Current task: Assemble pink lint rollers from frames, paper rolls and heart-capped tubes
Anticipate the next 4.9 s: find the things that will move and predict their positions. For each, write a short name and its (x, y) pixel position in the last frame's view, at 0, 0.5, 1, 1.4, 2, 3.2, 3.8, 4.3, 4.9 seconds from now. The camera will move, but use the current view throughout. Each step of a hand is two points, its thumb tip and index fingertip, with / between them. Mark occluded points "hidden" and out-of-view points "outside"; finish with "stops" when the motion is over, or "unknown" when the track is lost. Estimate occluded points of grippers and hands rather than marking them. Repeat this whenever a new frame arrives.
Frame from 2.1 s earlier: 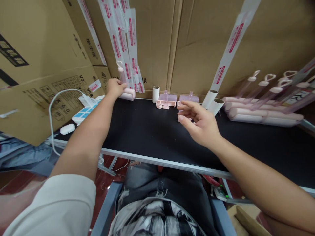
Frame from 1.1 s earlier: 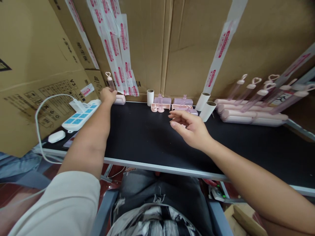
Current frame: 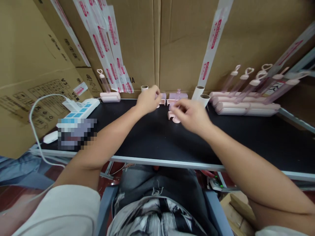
translucent pink handle tube: (181, 109) (182, 108) (162, 101) (160, 100) (153, 106) (149, 113) (154, 119) (156, 121) (154, 122)
pink heart-shaped handle cap: hidden hidden hidden (174, 106) (165, 111) (160, 118) hidden hidden hidden
white paper roll: (203, 101) (203, 101) (203, 101) (203, 101) (203, 101) (203, 101) (203, 101) (198, 106) (148, 111)
left hand: (160, 96)/(158, 94) (183, 112)/(181, 112) (157, 85)/(157, 97) (152, 89)/(158, 100) (150, 88)/(149, 96) (152, 84)/(149, 101) (166, 122)/(164, 117) (156, 126)/(159, 122) (172, 117)/(169, 103)
right hand: (170, 112)/(171, 113) (178, 109)/(184, 106) (182, 116)/(186, 118) (170, 108)/(181, 110) (164, 115)/(166, 118) (157, 118)/(159, 129) (183, 118)/(183, 115) (198, 101)/(201, 92) (174, 101)/(172, 108)

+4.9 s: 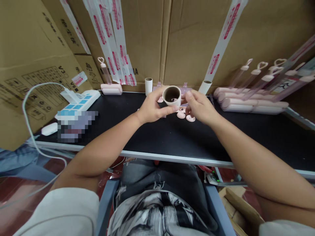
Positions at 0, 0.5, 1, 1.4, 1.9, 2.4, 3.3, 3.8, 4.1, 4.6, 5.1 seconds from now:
white paper roll: (172, 97) (170, 95) (173, 95) (173, 96) (170, 94) (174, 102) (173, 100) (164, 95) (160, 94) (168, 97) (165, 96)
round pink end plug: (181, 115) (183, 124) (182, 126) (182, 123) (182, 113) (182, 96) (179, 96) hidden hidden hidden hidden
round pink end plug: (190, 118) (190, 118) (190, 118) (190, 118) (190, 118) (190, 118) (189, 118) (189, 118) (183, 121) (180, 100) (174, 100)
left hand: (181, 111)/(178, 96) (177, 107)/(171, 96) (179, 109)/(174, 97) (178, 107)/(172, 96) (178, 105)/(171, 95) (178, 112)/(176, 102) (180, 110)/(173, 101) unknown
right hand: (181, 95)/(178, 103) (177, 121)/(177, 115) (178, 126)/(180, 127) (179, 125)/(175, 120) (178, 117)/(184, 116) (181, 100)/(187, 103) (182, 106)/(187, 88) (188, 121)/(185, 116) (183, 126)/(184, 126) (176, 107)/(182, 113) (172, 110)/(173, 105)

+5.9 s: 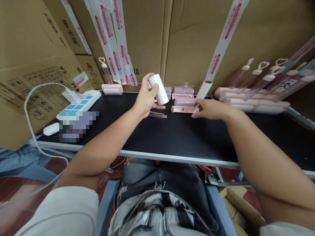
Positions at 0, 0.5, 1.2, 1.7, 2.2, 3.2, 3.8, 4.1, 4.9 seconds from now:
white paper roll: (158, 90) (165, 94) (175, 107) (176, 110) (172, 109) (179, 111) (180, 113) (177, 105) (157, 88)
pink roller frame: (184, 109) (183, 114) (184, 120) (185, 119) (181, 114) (188, 116) (186, 117) (185, 110) (166, 88)
left hand: (160, 81)/(155, 73) (166, 86)/(162, 78) (181, 99)/(180, 92) (185, 102)/(183, 95) (179, 117)/(179, 96) (184, 121)/(183, 92) (179, 127)/(187, 90) (179, 115)/(178, 84) (169, 86)/(163, 81)
right hand: (194, 115)/(193, 108) (190, 103)/(189, 105) (182, 97)/(182, 106) (188, 92)/(186, 102) (184, 96)/(176, 99) (191, 92)/(182, 97) (192, 100)/(181, 99) (196, 93)/(185, 91) (166, 112)/(167, 111)

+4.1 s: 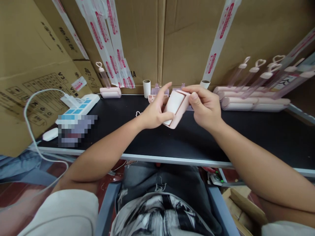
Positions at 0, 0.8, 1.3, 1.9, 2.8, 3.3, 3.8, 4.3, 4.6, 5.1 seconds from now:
translucent pink handle tube: hidden (158, 112) (179, 109) (174, 102) (171, 113) (173, 113) (171, 110) (199, 82) (181, 93) (166, 89)
pink heart-shaped handle cap: (138, 114) hidden hidden hidden hidden hidden hidden (195, 106) hidden hidden
white paper roll: (173, 107) (152, 90) (157, 95) (156, 96) (160, 102) (162, 104) (158, 101) (208, 47) (191, 64) (185, 64)
pink roller frame: (181, 111) (161, 91) (165, 97) (164, 98) (166, 107) (167, 109) (164, 106) (208, 64) (186, 78) (177, 76)
left hand: (175, 117)/(174, 85) (164, 88)/(159, 83) (168, 94)/(163, 89) (167, 95)/(162, 89) (169, 109)/(166, 94) (172, 111)/(168, 94) (168, 106)/(164, 94) (171, 101)/(168, 96) (184, 112)/(178, 106) (166, 100)/(160, 102)
right hand: (190, 95)/(180, 93) (163, 114)/(165, 113) (175, 107)/(179, 103) (172, 107)/(168, 101) (169, 116)/(169, 117) (168, 117)/(175, 120) (168, 115)/(172, 117) (191, 87)/(195, 84) (180, 96)/(179, 96) (180, 111)/(181, 99)

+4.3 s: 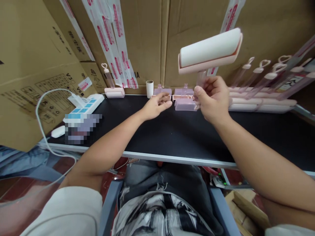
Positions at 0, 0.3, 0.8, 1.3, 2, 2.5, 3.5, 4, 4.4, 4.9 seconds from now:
translucent pink handle tube: (201, 82) (183, 93) (168, 89) (167, 98) (167, 99) (166, 100) (165, 97) (166, 96) (164, 95) (167, 97)
pink heart-shaped handle cap: (196, 106) hidden hidden hidden hidden hidden hidden hidden hidden (154, 98)
white paper roll: (210, 48) (193, 64) (187, 64) (189, 89) (187, 91) (186, 92) (189, 88) (190, 88) (188, 87) (190, 91)
pink roller frame: (211, 64) (188, 78) (179, 76) (180, 93) (179, 95) (179, 96) (179, 90) (180, 90) (177, 89) (181, 93)
translucent purple roller cover: (186, 105) (184, 105) (182, 106) (207, 80) (199, 87) (195, 89) (196, 86) (195, 87) (191, 86) (194, 90)
left hand: (173, 101)/(170, 96) (186, 111)/(180, 106) (169, 100)/(163, 101) (170, 103)/(162, 105) (169, 105)/(164, 103) (169, 106)/(166, 100) (167, 102)/(156, 104) (166, 101)/(156, 101) (167, 101)/(154, 103) (165, 102)/(160, 97)
right hand: (193, 87)/(197, 84) (182, 96)/(181, 96) (182, 111)/(184, 100) (209, 77)/(209, 76) (197, 86)/(197, 82) (193, 90)/(194, 83) (194, 90)/(197, 74) (191, 97)/(193, 76) unknown

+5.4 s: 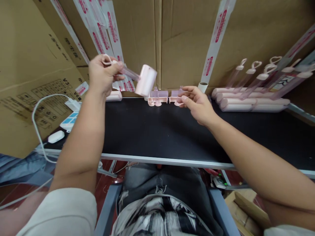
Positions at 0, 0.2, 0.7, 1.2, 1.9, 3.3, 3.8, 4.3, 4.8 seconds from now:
translucent pink handle tube: (128, 73) (111, 64) (123, 81) stops
pink heart-shaped handle cap: (110, 61) (96, 47) (118, 69) (119, 70) (121, 71) stops
white paper roll: (148, 81) (129, 82) (128, 95) stops
pink roller frame: (141, 79) (125, 78) (128, 91) stops
translucent purple roller cover: (151, 83) (131, 84) (129, 96) stops
translucent pink handle tube: (156, 93) (156, 93) (156, 93) (156, 93) (158, 92) (174, 104) (173, 110) (175, 112) (176, 117)
pink heart-shaped handle cap: hidden hidden hidden hidden hidden (168, 98) (168, 106) (170, 108) (167, 116)
left hand: (126, 62)/(114, 64) (107, 57)/(95, 44) (126, 74)/(118, 66) unknown
right hand: (179, 98)/(181, 91) (178, 99)/(180, 91) (175, 103)/(176, 94) (182, 95)/(185, 87) (189, 88)/(192, 84) (171, 108)/(168, 102) (172, 114)/(173, 115) (172, 114)/(177, 116) (172, 121)/(171, 121)

